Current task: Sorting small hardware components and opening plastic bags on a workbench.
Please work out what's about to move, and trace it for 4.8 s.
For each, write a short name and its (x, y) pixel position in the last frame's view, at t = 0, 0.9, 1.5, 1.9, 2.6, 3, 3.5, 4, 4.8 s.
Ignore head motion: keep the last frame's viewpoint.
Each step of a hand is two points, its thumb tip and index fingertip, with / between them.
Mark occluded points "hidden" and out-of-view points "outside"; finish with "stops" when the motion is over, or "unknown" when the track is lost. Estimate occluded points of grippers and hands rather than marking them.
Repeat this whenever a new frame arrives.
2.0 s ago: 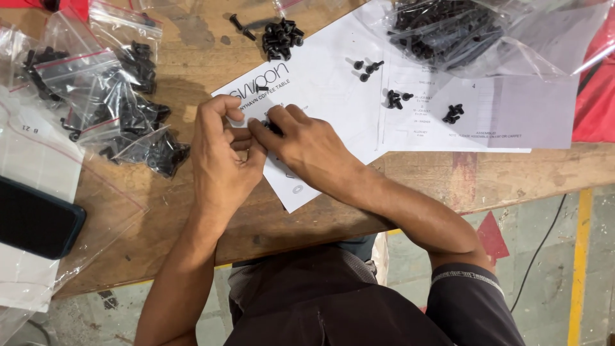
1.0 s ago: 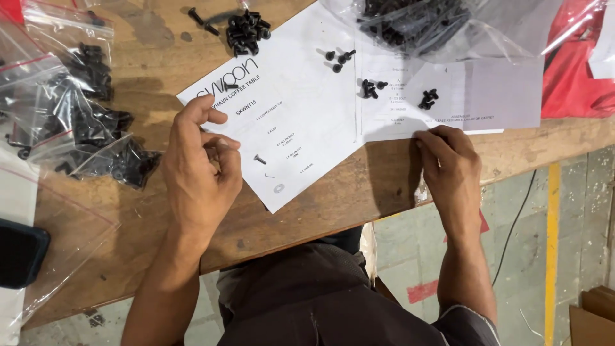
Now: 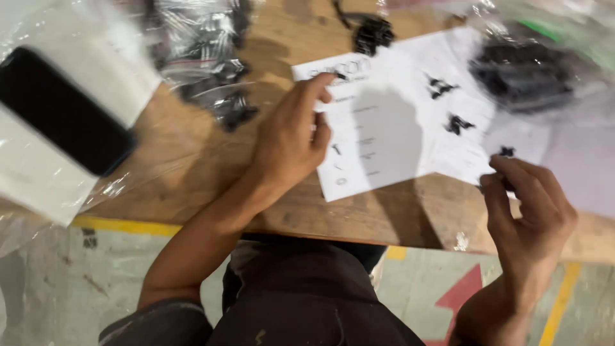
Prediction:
small bunch of black screws: (506, 183) hidden hidden hidden (492, 183) stops
small bunch of black screws: hidden hidden hidden (362, 76) (364, 99) (376, 104) (374, 112) (363, 115) (352, 104)
left hand: (322, 117)/(326, 76) (329, 83)/(340, 59) (332, 72)/(324, 59) (342, 92)/(338, 54) (349, 87)/(351, 58) (342, 74)/(336, 44) (357, 115)/(360, 96) (352, 129)/(363, 96) (344, 113)/(362, 80)
right hand: (485, 171)/(495, 158) (380, 73)/(377, 56) (350, 55)/(341, 47) (372, 76)/(369, 65) (399, 62)/(357, 84) (381, 109)/(372, 96) (379, 134)/(357, 111) (372, 149)/(380, 103) (350, 134)/(358, 100)

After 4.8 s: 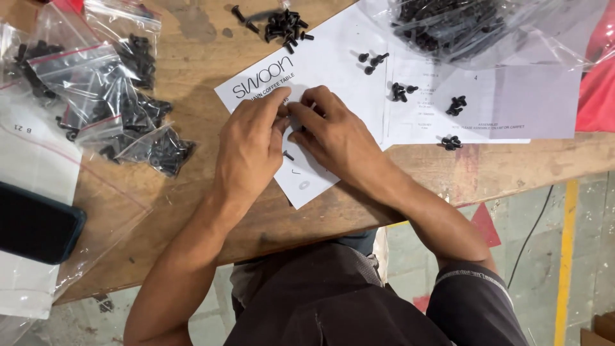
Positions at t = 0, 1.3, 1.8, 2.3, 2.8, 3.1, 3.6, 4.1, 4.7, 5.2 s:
small bunch of black screws: hidden hidden hidden (301, 62) (285, 62) (292, 59) (304, 53) (316, 47) (312, 52) (334, 144)
left hand: (281, 123)/(286, 88) (278, 124)/(272, 95) (273, 123)/(273, 94) (274, 123)/(271, 96) (275, 127)/(268, 97) (276, 127)/(267, 97) (275, 127)/(266, 97) (275, 125)/(269, 95) stops
right hand: (293, 142)/(289, 107) (302, 56)/(297, 39) (299, 50)/(290, 38) (302, 63)/(296, 51) (282, 60)/(274, 49) (273, 72)/(261, 61) (293, 71)/(282, 60) (315, 39)/(307, 32) (290, 59)/(291, 53) (350, 142)/(342, 138)

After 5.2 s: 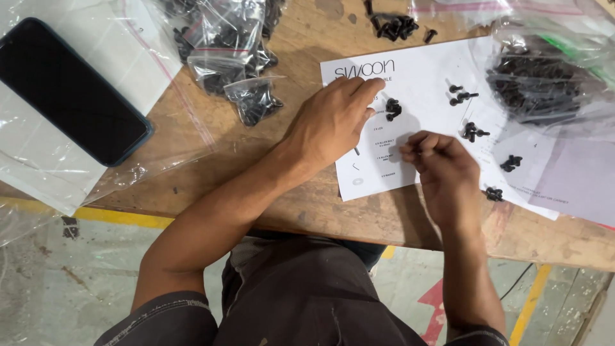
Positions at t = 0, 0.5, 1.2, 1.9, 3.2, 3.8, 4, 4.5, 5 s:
small bunch of black screws: (414, 148) (407, 158) (397, 172) stops
left hand: (367, 111)/(377, 82) (374, 114)/(380, 87) (380, 112)/(388, 93) (345, 173)/(349, 166) (344, 160)/(345, 150) (343, 165)/(346, 158) stops
right hand: (431, 151)/(425, 145) (375, 186)/(386, 155) (403, 190)/(427, 159) (408, 186)/(423, 164) (409, 187)/(414, 174) (407, 189)/(412, 177) (407, 189)/(413, 177) (378, 199)/(423, 153) (462, 112)/(481, 77)

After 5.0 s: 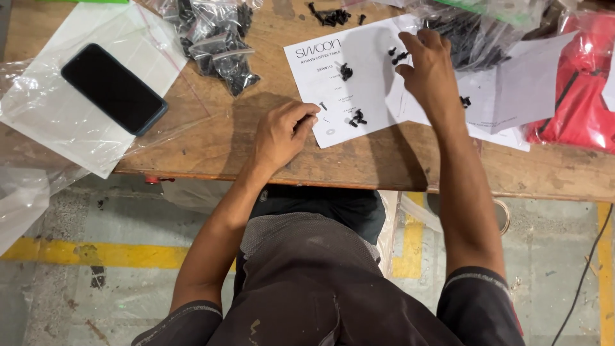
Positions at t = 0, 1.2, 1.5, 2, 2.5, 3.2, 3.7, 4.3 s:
small bunch of black screws: (398, 56) (373, 40) (368, 28) stops
left hand: (316, 119)/(315, 110) (319, 119)/(319, 109) (318, 119)/(317, 109) (319, 119)/(319, 110) (320, 119)/(320, 108) (320, 114)/(321, 103) (318, 112)/(318, 99) (311, 105)/(311, 91)
right hand: (404, 68)/(404, 35) (386, 53)/(373, 25) (443, 61)/(450, 28) (400, 155)/(400, 146) (388, 150)/(390, 145) (385, 143)/(385, 138) outside outside

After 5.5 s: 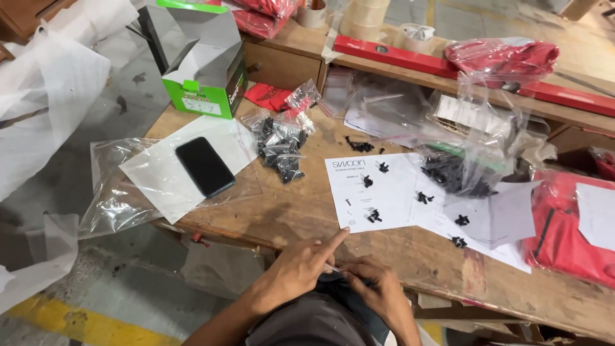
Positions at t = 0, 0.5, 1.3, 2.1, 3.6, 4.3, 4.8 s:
small clear zip bag: (334, 268) (350, 244) (351, 243) (343, 245) (357, 259) (357, 266) (360, 274)
left hand: (324, 259)/(344, 225) (341, 257)/(335, 237) (341, 252)/(345, 244) (342, 259)/(341, 254) (346, 271)/(341, 269) (355, 285)/(349, 257) (361, 287)/(367, 255)
right hand: (347, 275)/(344, 266) (357, 257)/(356, 250) (351, 261)/(351, 256) (348, 261)/(346, 256) (357, 278)/(358, 272) (368, 273)/(368, 269) (366, 271)/(367, 266)

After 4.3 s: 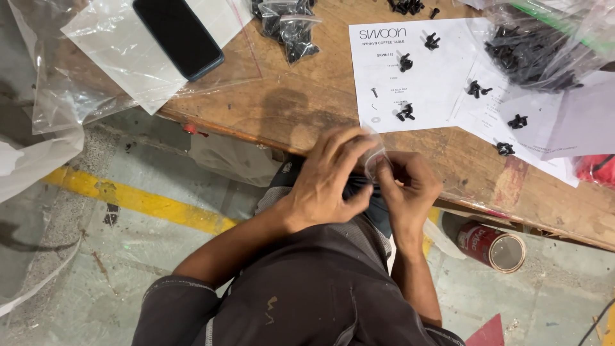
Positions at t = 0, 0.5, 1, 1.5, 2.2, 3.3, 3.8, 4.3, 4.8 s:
small bunch of black screws: (406, 62) (406, 62) (406, 62) (406, 62) (406, 62) (397, 58) (416, 62) (384, 113) (381, 114)
small bunch of black screws: (406, 112) (406, 112) (395, 114) (392, 112) (388, 108) hidden hidden hidden hidden
small clear zip bag: (373, 157) (374, 164) (349, 128) (346, 136) (394, 118) (390, 120) stops
left hand: (368, 180)/(364, 149) (372, 176)/(387, 143) (362, 135)/(355, 111) (360, 140)/(353, 115) (400, 132)/(397, 93) (401, 131)/(394, 96) (398, 131)/(392, 99) (400, 133)/(387, 96) (395, 133)/(387, 95)
right hand: (385, 163)/(385, 158) (382, 161)/(384, 154) (397, 121)/(398, 97) (410, 106)/(410, 98) (413, 115)/(410, 101) (404, 66)/(397, 47) (427, 68)/(425, 54) (406, 115)/(401, 100) (400, 118)/(394, 100)

